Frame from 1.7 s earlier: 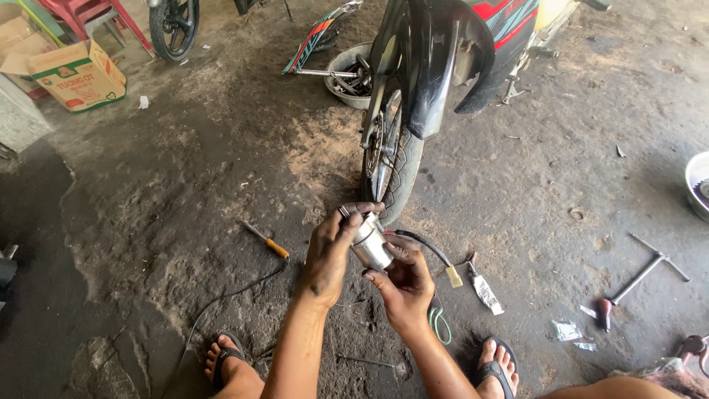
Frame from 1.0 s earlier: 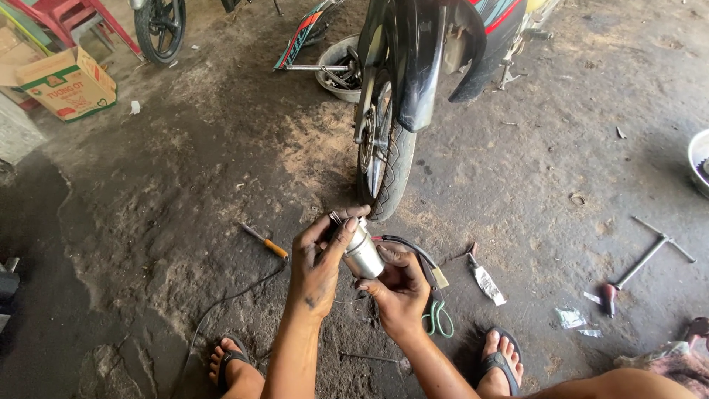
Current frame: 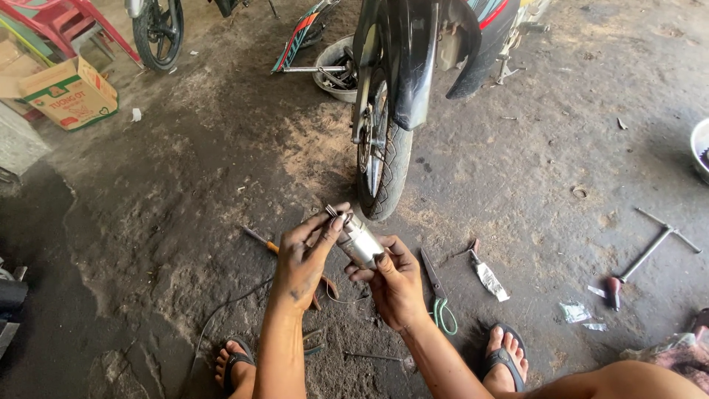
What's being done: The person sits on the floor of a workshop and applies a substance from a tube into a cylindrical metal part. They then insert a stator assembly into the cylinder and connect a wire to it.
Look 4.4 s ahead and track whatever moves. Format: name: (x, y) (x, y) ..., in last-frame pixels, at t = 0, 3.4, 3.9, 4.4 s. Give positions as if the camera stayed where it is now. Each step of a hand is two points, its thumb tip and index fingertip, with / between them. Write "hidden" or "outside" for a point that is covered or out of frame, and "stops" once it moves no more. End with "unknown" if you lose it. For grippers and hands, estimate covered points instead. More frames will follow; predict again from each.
cylindrical metal starter motor with cable: (358, 242) hidden hidden (407, 285)
right hand: (382, 255)/(371, 243) outside outside outside

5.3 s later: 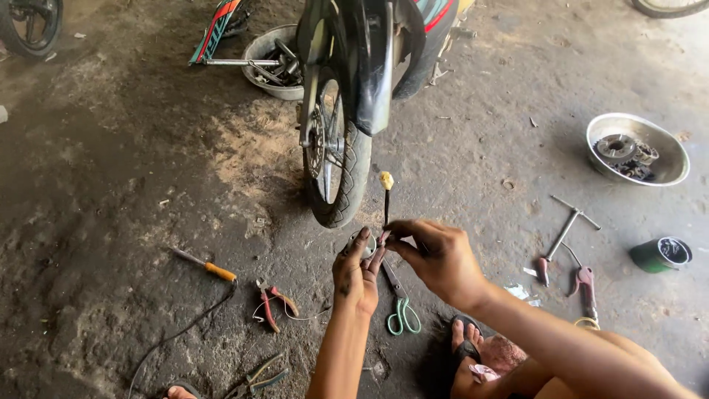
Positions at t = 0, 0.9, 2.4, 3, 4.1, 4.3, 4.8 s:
cylindrical metal starter motor with cable: (364, 247) (343, 256) (339, 251) stops
left hand: (365, 236)/(368, 235) (348, 242)/(347, 240) (354, 239)/(344, 249) (357, 239)/(345, 247) (356, 240)/(337, 244) stops
right hand: (393, 246)/(389, 233) (358, 258)/(356, 246) (365, 264)/(358, 250) (368, 265)/(365, 253) stops

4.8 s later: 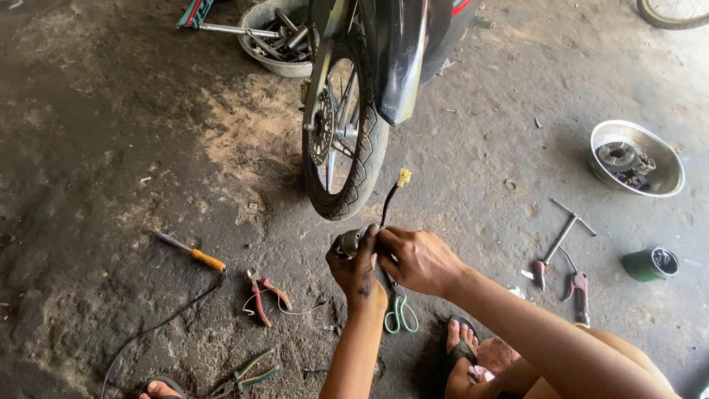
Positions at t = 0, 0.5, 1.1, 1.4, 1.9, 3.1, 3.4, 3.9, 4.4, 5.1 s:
cylindrical metal starter motor with cable: (353, 242) (354, 240) (355, 238) (367, 242) (367, 246) (357, 241) stops
left hand: (372, 232)/(348, 236) (374, 232)/(350, 235) (375, 233)/(346, 232) (387, 239)/(358, 234) (388, 244)/(359, 238) (389, 245)/(334, 230) (398, 244)/(341, 227) stops
right hand: (381, 255)/(382, 244) (382, 253)/(382, 244) (411, 229)/(399, 224) (396, 226)/(395, 219) (390, 235)/(388, 220) (400, 254)/(393, 244) stops

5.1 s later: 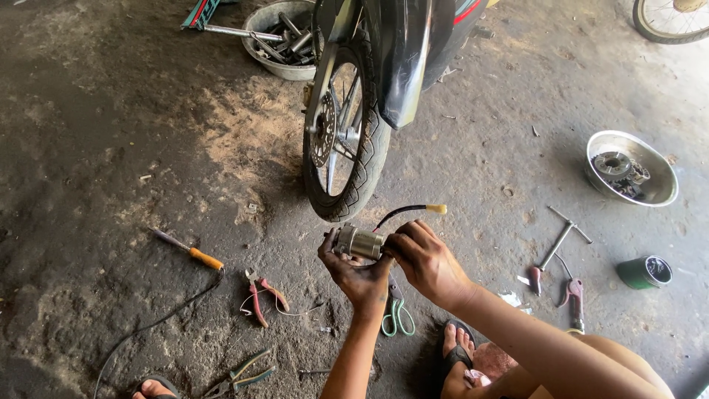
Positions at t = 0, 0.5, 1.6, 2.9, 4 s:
left hand: (398, 248)/(335, 231) (401, 248)/(340, 228) (398, 250)/(349, 222) stops

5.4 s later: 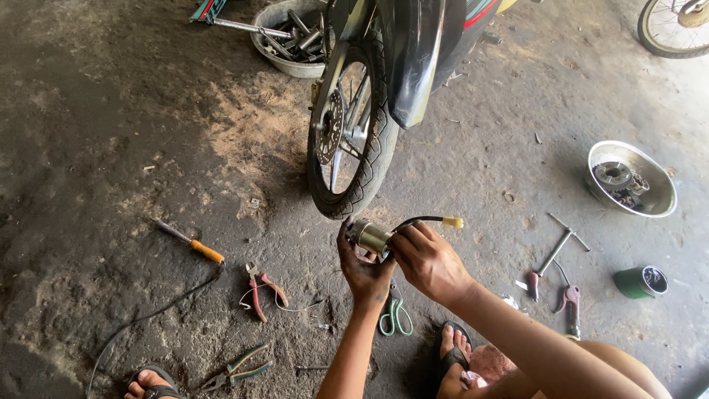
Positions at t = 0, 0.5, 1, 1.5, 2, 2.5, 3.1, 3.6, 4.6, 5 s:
cylindrical metal starter motor with cable: (371, 236) (370, 236) (371, 236) (371, 237) (367, 235) (365, 236) (361, 234) (359, 235) (343, 237) (342, 237)
left hand: (403, 248)/(351, 218) (402, 248)/(351, 219) (403, 250)/(352, 218) (403, 248)/(353, 218) (398, 247)/(349, 217) (398, 248)/(347, 217) (389, 245)/(338, 214) (390, 246)/(336, 216) (352, 234)/(334, 229) (357, 236)/(331, 231)
right hand: (395, 255)/(392, 240) (394, 252)/(394, 241) (395, 252)/(397, 244) (393, 251)/(396, 244) (390, 250)/(392, 241) (390, 250)/(389, 239) (386, 241)/(381, 233) (388, 242)/(380, 233) (366, 250)/(361, 240) (369, 245)/(369, 239)

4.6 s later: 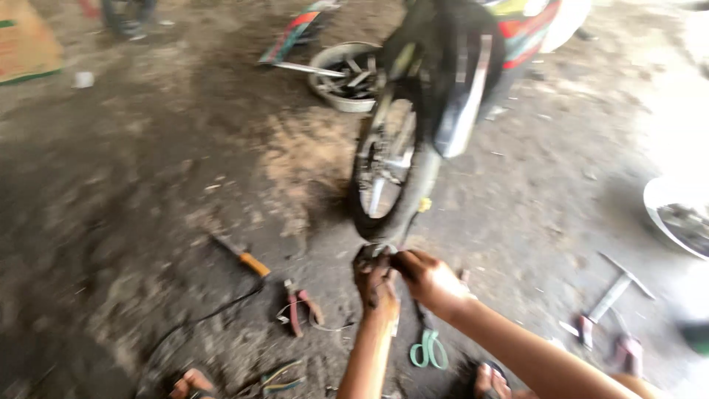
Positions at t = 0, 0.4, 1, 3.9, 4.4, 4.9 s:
cylindrical metal starter motor with cable: (377, 255) (375, 255) (362, 244) outside outside outside
left hand: (385, 253)/(369, 248) (389, 255)/(365, 249) (377, 239)/(349, 237) outside outside outside
right hand: (398, 268)/(393, 258) (400, 264)/(401, 258) (389, 257)/(390, 252) unknown

